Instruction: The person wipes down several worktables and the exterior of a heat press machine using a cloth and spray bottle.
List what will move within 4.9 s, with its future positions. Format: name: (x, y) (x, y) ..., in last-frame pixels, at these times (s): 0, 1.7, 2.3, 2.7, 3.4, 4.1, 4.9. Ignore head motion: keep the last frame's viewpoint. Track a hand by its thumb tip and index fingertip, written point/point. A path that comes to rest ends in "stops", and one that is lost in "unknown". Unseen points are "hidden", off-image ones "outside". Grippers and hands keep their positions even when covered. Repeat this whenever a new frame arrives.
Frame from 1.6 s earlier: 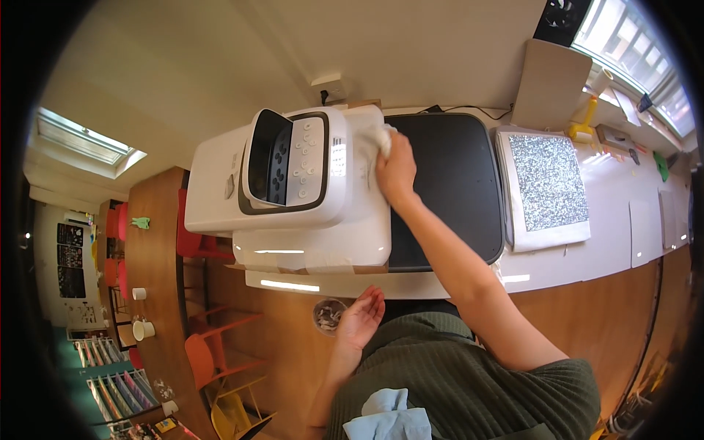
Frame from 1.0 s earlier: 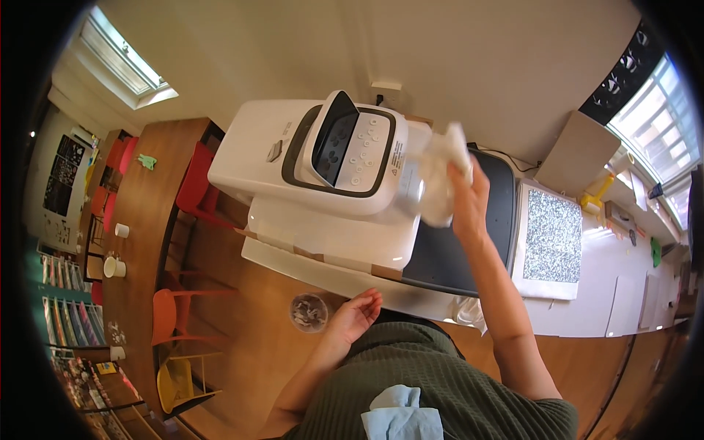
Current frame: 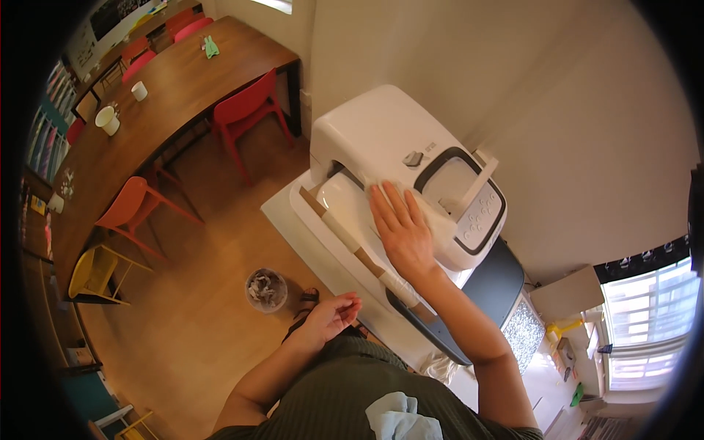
white wiping cloth: (381, 196) (421, 91) (341, 187) (357, 255) (356, 139) (366, 122) (411, 91)
left hand: (349, 301)/(354, 295) (275, 263)/(279, 258) (301, 226)/(312, 218) (313, 218)/(339, 210) (366, 155)/(359, 143) (377, 132)/(371, 115) (415, 109)/(410, 96)
right hand: (386, 225)/(379, 200) (412, 100)/(428, 105) (353, 190)/(355, 175) (390, 223)/(364, 217) (477, 261)/(502, 253) (474, 256)/(487, 249) (475, 259)/(489, 252)

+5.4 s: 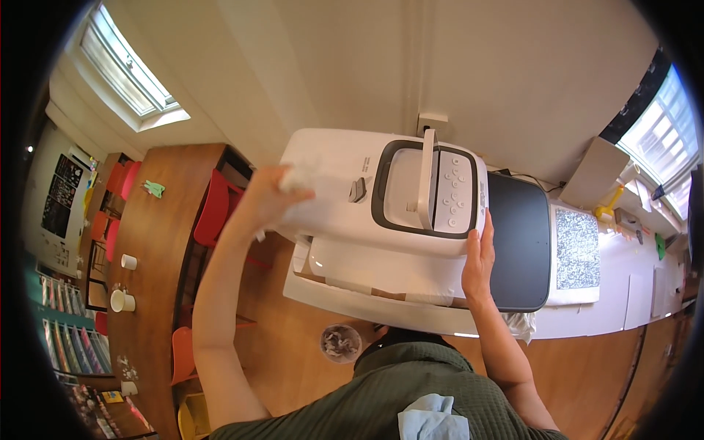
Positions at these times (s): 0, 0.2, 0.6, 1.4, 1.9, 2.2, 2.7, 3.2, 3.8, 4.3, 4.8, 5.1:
white wiping cloth: (293, 179) (307, 204) (311, 121) (360, 158) (309, 134) (267, 161) (337, 222) (268, 171) (281, 148) (255, 236) (427, 135) (416, 127)
left hand: (310, 189)/(305, 182) (322, 219)/(314, 206) (324, 133)/(313, 123) (369, 173)/(362, 160) (331, 124)/(325, 118) (266, 165)/(260, 167) (330, 225)/(337, 201) (278, 174)/(279, 169) (298, 151)/(303, 150) (261, 237)/(261, 230) (429, 154)/(425, 145) (407, 140)/(406, 132)

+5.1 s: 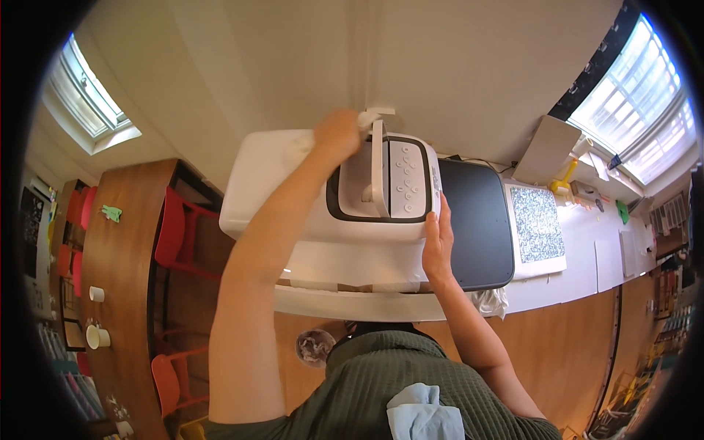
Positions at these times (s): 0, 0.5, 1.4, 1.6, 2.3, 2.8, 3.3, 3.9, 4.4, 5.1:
white wiping cloth: (363, 121) (336, 166) (284, 256) (288, 286) (308, 357) (339, 351) (364, 337) (439, 332) (538, 322) (597, 233)
crumpled white wipe: (492, 302) (492, 302) (492, 302) (492, 302) (485, 304) (487, 308) (491, 382) (511, 368) (516, 420) (597, 338)
left hand: (355, 135)/(354, 127) (325, 177)/(327, 173) (304, 225)/(305, 216) (285, 259)/(297, 257) (315, 345)/(311, 342) (350, 348)/(344, 344) (380, 342)/(369, 333) (456, 335)/(449, 324) (550, 316)/(538, 321) (602, 216)/(600, 222)
right hand: (431, 214)/(441, 193) (424, 214)/(434, 191) (418, 214)/(432, 192) (436, 230)/(444, 208) (454, 301)/(465, 284) (475, 323)/(473, 311) (499, 377)/(497, 374) (514, 371)/(510, 369) (518, 406)/(514, 406) (598, 342)/(595, 340)

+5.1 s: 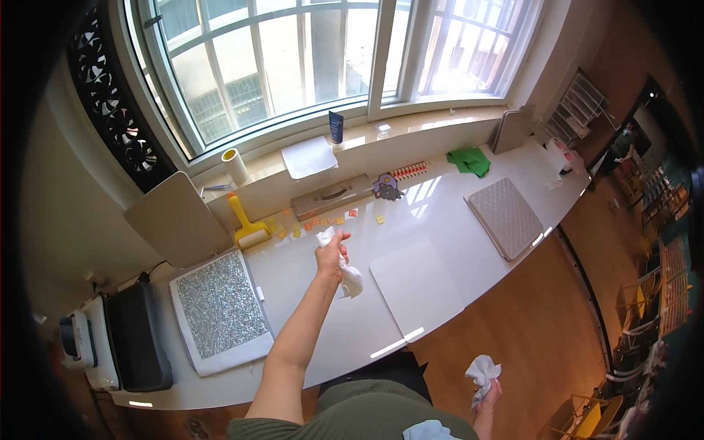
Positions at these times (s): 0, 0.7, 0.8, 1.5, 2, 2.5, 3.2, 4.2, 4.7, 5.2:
white wiping cloth: (343, 264) (327, 140) (315, 150) (313, 218) (297, 248) (284, 260) (279, 226) (262, 162) (356, 146) (310, 145)
crumpled white wipe: (482, 376) (459, 261) (461, 264) (432, 198) (338, 141) (291, 150) (343, 136) (344, 136) (352, 131) (399, 122)
dark blue tube: (336, 128) (337, 132) (326, 139) (320, 195) (300, 232) (288, 245) (286, 212) (281, 138) (291, 130) (291, 130)
white paper sheet: (309, 157) (309, 157) (309, 157) (309, 157) (294, 188) (282, 199) (290, 161) stops
left hand: (341, 231)/(346, 240) (334, 121)/(315, 127) (322, 125)/(309, 131) (298, 183)/(299, 188) (284, 224)/(283, 228) (270, 237)/(270, 241) (274, 196)/(270, 201) (265, 137)/(258, 135) (380, 138)/(369, 133) (322, 154)/(309, 143)
right hand: (492, 377)/(488, 373) (461, 271)/(454, 270) (463, 272)/(457, 272) (433, 206)/(426, 203) (336, 158)/(331, 150) (299, 170)/(292, 165) (345, 155)/(340, 148) (341, 163)/(334, 149) (338, 161)/(340, 146) (396, 141)/(391, 134)

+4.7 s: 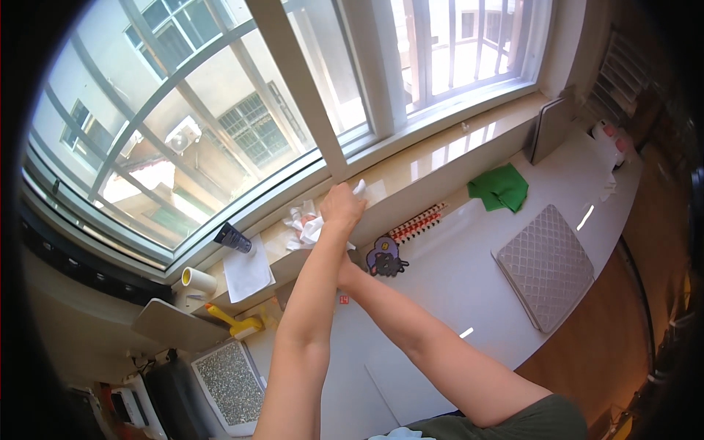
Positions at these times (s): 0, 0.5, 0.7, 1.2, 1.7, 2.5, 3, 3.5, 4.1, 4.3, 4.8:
white wiping cloth: (328, 218) (267, 237) (269, 241) (272, 357) (308, 433) outside (456, 407) (484, 220) (449, 156) (442, 157) (491, 269)
crumpled white wipe: (301, 223) (377, 178) (433, 155) (420, 156) (462, 188) (622, 229) (625, 236) (618, 193) (581, 198) (567, 188) (388, 170)
left hand: (360, 199)/(344, 193) (283, 245)/(266, 233) (279, 251)/(264, 238) (285, 356)/(267, 342) (315, 425)/(306, 418) (418, 429)/(407, 422) (466, 381)/(451, 375) (493, 203)/(490, 212) (461, 133)/(447, 134) (452, 133)/(444, 132) (493, 254)/(485, 259)
right hand: (305, 250)/(304, 228) (382, 197)/(376, 186) (428, 164)/(426, 156) (420, 165)/(415, 157) (478, 190)/(462, 176) (637, 228)/(628, 215) (637, 228)/(628, 223) (623, 193)/(617, 189) (584, 194)/(578, 189) (570, 185)/(565, 180) (396, 178)/(384, 173)

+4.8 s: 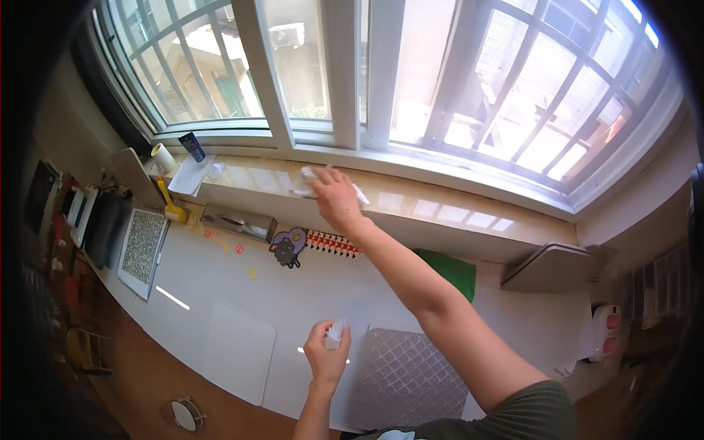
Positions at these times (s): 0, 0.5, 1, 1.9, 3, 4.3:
white wiping cloth: (334, 335) (337, 328) (359, 331) (335, 340) (318, 377) (323, 363)
crumpled white wipe: (324, 183) (450, 209) (535, 225) (559, 232) (471, 216) (277, 186)
left hand: (349, 327)/(339, 323) (348, 324)/(340, 321) (374, 325)/(366, 322) (350, 333)/(343, 331) (331, 370)/(323, 367) (334, 358)/(326, 357)
right hand: (327, 194)/(319, 182) (443, 218)/(450, 198) (511, 219)/(537, 220) (533, 228)/(539, 225) (490, 212)/(477, 206) (259, 202)/(269, 172)

